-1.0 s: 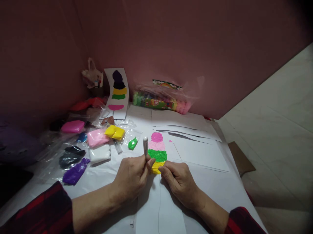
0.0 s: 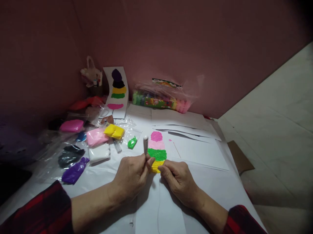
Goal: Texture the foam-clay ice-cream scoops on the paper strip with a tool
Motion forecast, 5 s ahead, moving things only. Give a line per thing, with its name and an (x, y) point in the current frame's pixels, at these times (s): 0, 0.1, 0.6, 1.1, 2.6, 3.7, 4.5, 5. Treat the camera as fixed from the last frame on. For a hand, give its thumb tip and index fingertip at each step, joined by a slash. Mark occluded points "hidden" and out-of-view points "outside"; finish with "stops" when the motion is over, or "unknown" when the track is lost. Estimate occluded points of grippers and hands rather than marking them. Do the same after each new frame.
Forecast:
small metal fork with white patterned handle: (146, 148) (146, 148) (147, 148) (145, 149) (134, 155) (180, 177) (202, 191) (207, 200)
left hand: (152, 159)/(148, 171) (152, 158)/(148, 171) (152, 159)/(148, 171) (151, 159)/(146, 172) (150, 164)/(150, 175) (172, 204)/(159, 210) (162, 194)/(160, 205) (158, 189)/(157, 197)
right hand: (161, 165)/(164, 180) (160, 165)/(164, 180) (160, 165)/(165, 181) (160, 165)/(164, 180) (161, 164)/(165, 180) (172, 169)/(166, 174) (164, 168)/(164, 169) (164, 185)/(165, 189)

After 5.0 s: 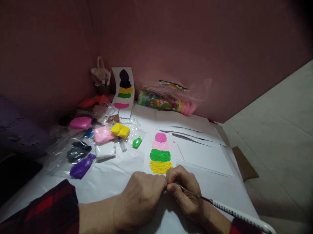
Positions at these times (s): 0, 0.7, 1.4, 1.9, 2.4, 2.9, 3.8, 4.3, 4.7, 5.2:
small metal fork with white patterned handle: (214, 203) (206, 182) (194, 178) (193, 178) (192, 177) (194, 177) (189, 175) (190, 173) stops
left hand: (165, 188)/(163, 196) (159, 173)/(161, 176) (162, 209)/(162, 217) (161, 209)/(162, 217) (160, 210)/(162, 216) stops
right hand: (171, 185)/(171, 190) (171, 168)/(170, 173) (165, 168)/(169, 176) (165, 169)/(168, 179) (163, 170)/(165, 178) (165, 170)/(168, 179) (161, 171)/(162, 178) (162, 169)/(166, 178) stops

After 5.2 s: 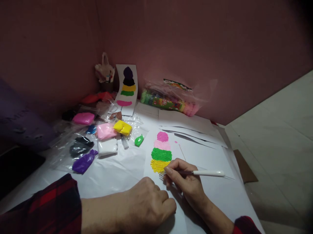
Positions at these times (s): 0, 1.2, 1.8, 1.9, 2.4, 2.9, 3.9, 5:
small metal fork with white patterned handle: (194, 173) (189, 174) (191, 174) (190, 174) (190, 174) (188, 175) stops
right hand: (164, 168)/(168, 176) (161, 169)/(164, 177) (163, 168)/(166, 177) (163, 168)/(165, 177) (162, 170)/(164, 176) (161, 170)/(160, 172) (160, 169)/(161, 176) (160, 169)/(160, 175)

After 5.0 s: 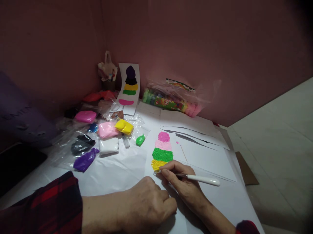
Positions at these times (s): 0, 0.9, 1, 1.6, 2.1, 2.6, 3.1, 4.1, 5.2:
left hand: (161, 207)/(163, 214) (160, 209)/(163, 213) (159, 211)/(163, 213) (160, 207)/(164, 213) (160, 206)/(163, 213) (159, 207)/(163, 213) (161, 207)/(164, 213) (166, 189)/(164, 197) (164, 204)/(163, 210)

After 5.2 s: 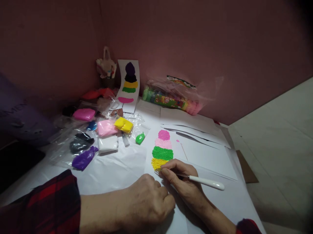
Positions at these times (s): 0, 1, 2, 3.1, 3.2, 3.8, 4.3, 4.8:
left hand: (164, 202)/(163, 209) (163, 200)/(163, 208) (160, 202)/(163, 207) (157, 203)/(164, 205) (157, 203)/(164, 205) (165, 204)/(163, 209) (162, 205)/(164, 209) (162, 206)/(165, 209)
right hand: (162, 169)/(162, 173) (162, 168)/(162, 175) (162, 170)/(162, 175) (161, 169)/(163, 174) (162, 169)/(163, 174) (164, 167)/(166, 175) (163, 168)/(165, 177) (165, 169)/(167, 180)

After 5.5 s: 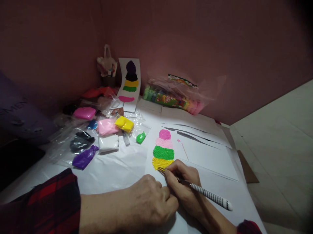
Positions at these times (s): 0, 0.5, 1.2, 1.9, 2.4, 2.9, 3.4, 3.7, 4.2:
right hand: (166, 171)/(170, 181) (165, 170)/(168, 180) (162, 170)/(163, 178) (161, 169)/(162, 177) (164, 168)/(165, 177) (164, 168)/(164, 176) (166, 167)/(170, 178) stops

